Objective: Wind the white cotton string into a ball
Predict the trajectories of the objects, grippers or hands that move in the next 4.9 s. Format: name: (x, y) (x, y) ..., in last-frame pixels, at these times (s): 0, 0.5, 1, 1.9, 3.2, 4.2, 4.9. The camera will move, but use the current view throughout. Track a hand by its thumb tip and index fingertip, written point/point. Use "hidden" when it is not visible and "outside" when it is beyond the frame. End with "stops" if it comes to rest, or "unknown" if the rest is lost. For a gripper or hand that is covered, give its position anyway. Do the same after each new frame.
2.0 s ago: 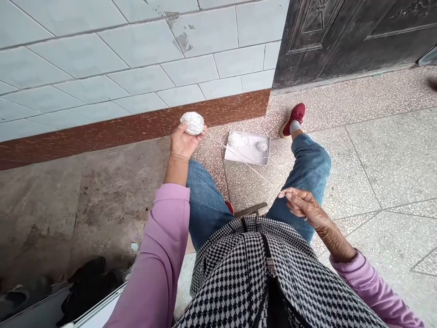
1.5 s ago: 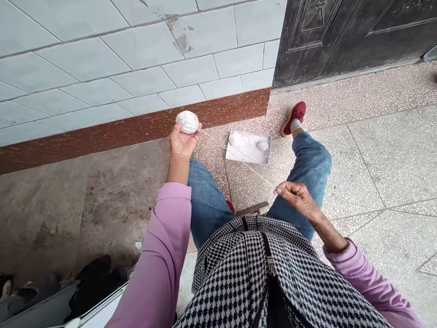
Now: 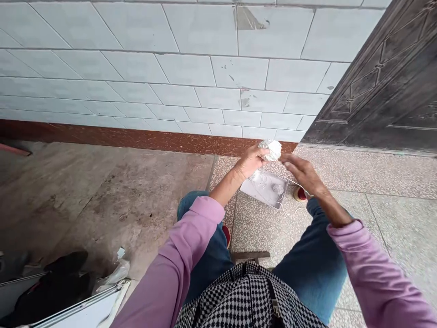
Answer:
large ball of white cotton string: (271, 150) (268, 161) (277, 163) (278, 163) (266, 151) (268, 155) (267, 155)
left hand: (268, 151)/(271, 145) (272, 169)/(269, 155) (275, 169)/(272, 155) (274, 167)/(277, 156) (265, 154)/(263, 142) (269, 158)/(268, 152) (268, 156)/(266, 150)
right hand: (283, 163)/(280, 164) (279, 162)/(278, 172) (278, 165)/(280, 174) (280, 165)/(283, 176) (275, 168)/(275, 160) (275, 162)/(278, 168) (278, 161)/(277, 171)

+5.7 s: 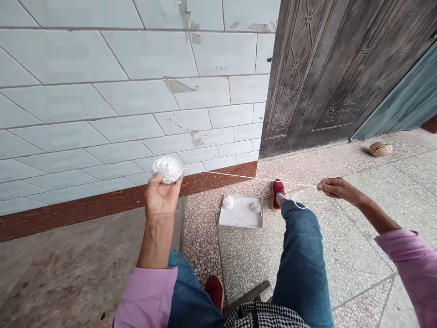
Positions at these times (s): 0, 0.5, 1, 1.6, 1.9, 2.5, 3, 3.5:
large ball of white cotton string: (168, 169) (143, 164) (195, 160) (206, 162) (209, 164) (217, 167) (231, 176) (150, 160)
left hand: (161, 171)/(155, 171) (142, 165)/(135, 165) (191, 160)/(189, 158) (204, 163)/(204, 162) (206, 165)/(206, 159) (224, 172)/(215, 159) (225, 179)/(231, 169) (145, 161)/(145, 155)
right hand: (313, 185)/(318, 192) (341, 181)/(351, 190) (284, 154)/(280, 154) (221, 166)/(229, 175) (223, 166)/(229, 173) (221, 176)/(233, 185) (232, 163)/(242, 170) (246, 177)/(253, 179)

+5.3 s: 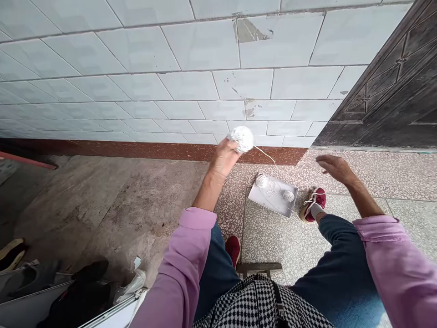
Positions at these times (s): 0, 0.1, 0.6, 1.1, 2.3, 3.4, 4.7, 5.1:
large ball of white cotton string: (241, 139) (252, 142) (216, 127) (206, 131) (277, 160) (253, 141) (262, 149) (249, 139)
left hand: (238, 144)/(239, 130) (248, 146)/(250, 134) (213, 129)/(209, 122) (202, 133)/(199, 129) (272, 165)/(280, 155) (247, 143)/(259, 132) (251, 141)/(267, 136) (237, 134)/(254, 130)
right hand: (315, 161)/(314, 163) (305, 154)/(302, 157) (296, 166)/(298, 172) (331, 177)/(335, 180) (285, 158)/(289, 169) (277, 160)/(280, 170) (281, 158)/(276, 148) (267, 178)/(279, 189)

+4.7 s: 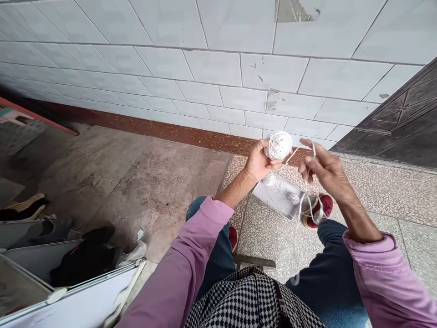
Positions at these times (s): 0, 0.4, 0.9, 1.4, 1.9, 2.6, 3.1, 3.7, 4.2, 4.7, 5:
large ball of white cotton string: (280, 146) (267, 134) (261, 127) (260, 127) (267, 131) (289, 164) (291, 170) (288, 171) (286, 170) (289, 171) (286, 173)
left hand: (270, 135)/(287, 133) (257, 126)/(274, 124) (249, 121)/(266, 118) (249, 121)/(269, 117) (257, 127)/(277, 120) (289, 179)/(299, 160) (282, 166)/(296, 158) (283, 178)/(296, 160) (283, 170)/(297, 168) (281, 173)/(296, 161) (282, 176)/(294, 163)
right hand: (301, 158)/(294, 146) (281, 177)/(290, 190) (325, 159)/(326, 152) (296, 174)/(303, 190) (285, 161)/(291, 169) (306, 158)/(305, 158) (304, 157)/(307, 166) (304, 160)/(306, 169) (305, 161)/(303, 166) (301, 167)/(308, 177) (302, 168)/(306, 176)

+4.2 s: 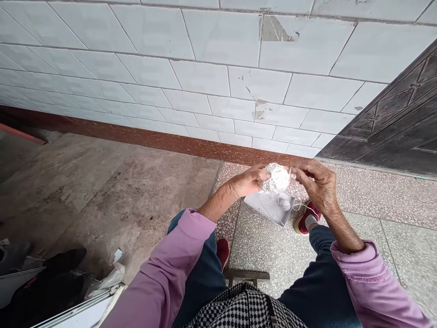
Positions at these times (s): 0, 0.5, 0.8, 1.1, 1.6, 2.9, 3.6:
large ball of white cotton string: (276, 179) (279, 179) (276, 181) (278, 179) (276, 182) (233, 164) (235, 182)
left hand: (273, 179)/(286, 176) (271, 181)/(285, 169) (273, 184)/(283, 171) (274, 186)/(283, 172) (275, 193)/(285, 175) (231, 167)/(241, 160) (231, 193)/(241, 180)
right hand: (293, 169)/(292, 174) (290, 175)/(297, 184) (291, 177)/(296, 184) (290, 175)/(291, 175) (294, 181)/(298, 185) unknown

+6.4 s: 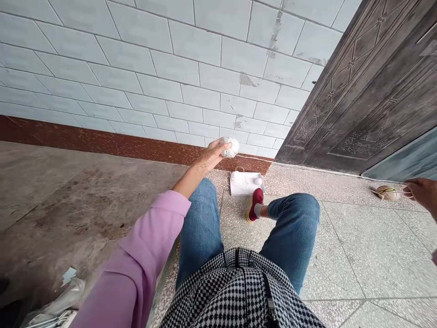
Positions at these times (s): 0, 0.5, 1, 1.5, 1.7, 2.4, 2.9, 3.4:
large ball of white cotton string: (229, 147) (252, 146) (255, 153) (261, 149) (261, 152) (270, 156) (264, 161) (267, 151)
left hand: (233, 144)/(232, 141) (254, 142)/(254, 142) (259, 147)/(256, 151) (263, 149)/(261, 149) (264, 157)/(262, 150) (270, 158)/(269, 153) (264, 167)/(263, 158) (266, 152)/(266, 149)
right hand: (406, 188)/(406, 191) (273, 159)/(270, 155) (259, 155)/(264, 165) (265, 164)/(263, 168) (264, 164)/(265, 171) (272, 156)/(275, 163) (272, 157)/(275, 165) (269, 156)/(271, 165)

